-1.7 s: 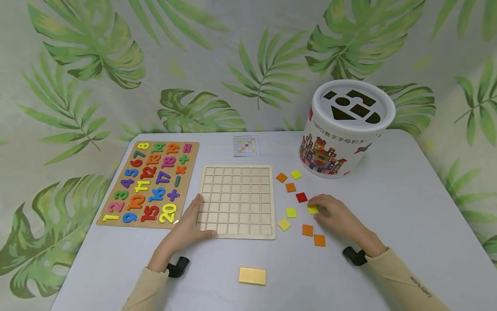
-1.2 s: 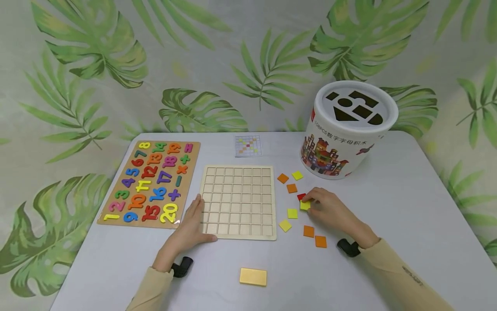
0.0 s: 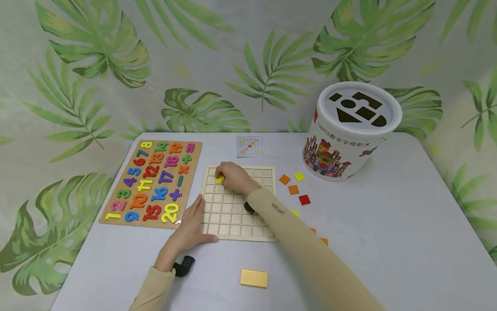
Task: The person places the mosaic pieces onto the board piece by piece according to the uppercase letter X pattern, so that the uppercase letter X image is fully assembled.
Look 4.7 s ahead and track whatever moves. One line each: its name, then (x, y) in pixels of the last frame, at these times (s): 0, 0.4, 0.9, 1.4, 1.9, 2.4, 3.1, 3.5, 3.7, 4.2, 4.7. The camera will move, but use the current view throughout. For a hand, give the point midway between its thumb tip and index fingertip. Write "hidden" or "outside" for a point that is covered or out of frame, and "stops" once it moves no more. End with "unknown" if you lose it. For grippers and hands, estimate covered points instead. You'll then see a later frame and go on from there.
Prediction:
orange square mosaic tile: (285, 179) (285, 179) (284, 179) (284, 179) (261, 181) stops
yellow square mosaic tile: (299, 176) (299, 176) (299, 176) (299, 176) (299, 176) (299, 176) (299, 181) (292, 180) (278, 180) (238, 186) (228, 189)
right hand: (224, 178) (240, 173) (288, 180) (287, 181) (264, 181) (269, 177) (301, 181) (294, 180) (280, 179) (241, 185) (232, 188)

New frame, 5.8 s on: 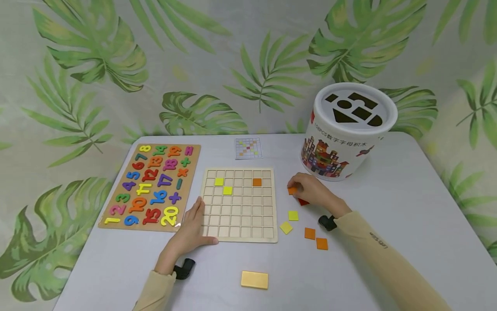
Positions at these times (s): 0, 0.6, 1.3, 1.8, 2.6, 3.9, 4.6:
orange square mosaic tile: (292, 190) (279, 186) (247, 190) stops
red square mosaic tile: (303, 201) (303, 201) (303, 201) (303, 201) (303, 201) (245, 196) (237, 200)
right hand: (293, 191) (280, 187) (247, 191) (248, 191) (306, 200) (246, 197) (248, 196)

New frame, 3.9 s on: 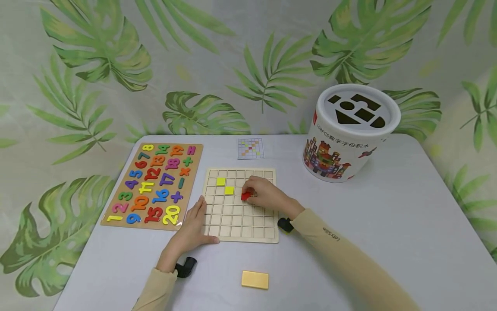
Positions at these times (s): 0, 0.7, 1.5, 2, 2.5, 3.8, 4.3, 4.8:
orange square mosaic tile: (311, 234) (311, 234) (311, 234) (309, 232) (273, 213) (227, 209) stops
right hand: (248, 197) (249, 196) (311, 222) (312, 232) (275, 213) (238, 202) (292, 211) (321, 242)

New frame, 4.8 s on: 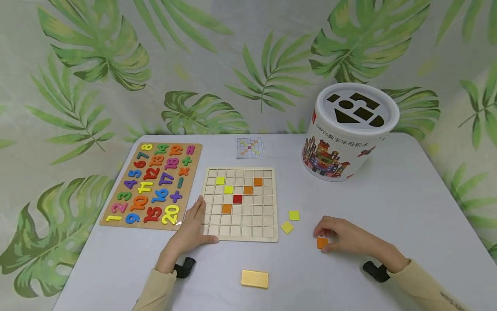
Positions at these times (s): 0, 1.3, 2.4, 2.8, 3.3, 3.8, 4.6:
yellow square mosaic tile: (294, 215) (293, 215) (247, 209) stops
orange square mosaic tile: (322, 242) (303, 212) (303, 212) (303, 212) (301, 214) (256, 213) (214, 219)
right hand: (320, 241) (295, 214) (254, 207) (293, 210) (303, 214) (257, 213) (219, 218)

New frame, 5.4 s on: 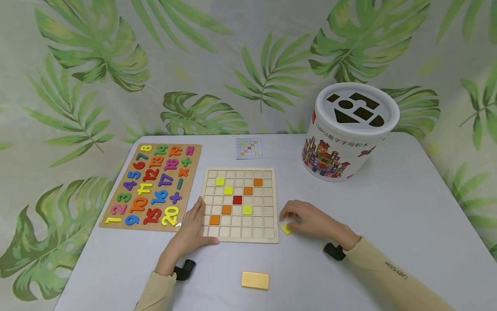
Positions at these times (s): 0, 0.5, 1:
yellow square mosaic tile: (287, 229) (288, 228) (265, 222)
right hand: (286, 222) (290, 228) (268, 222)

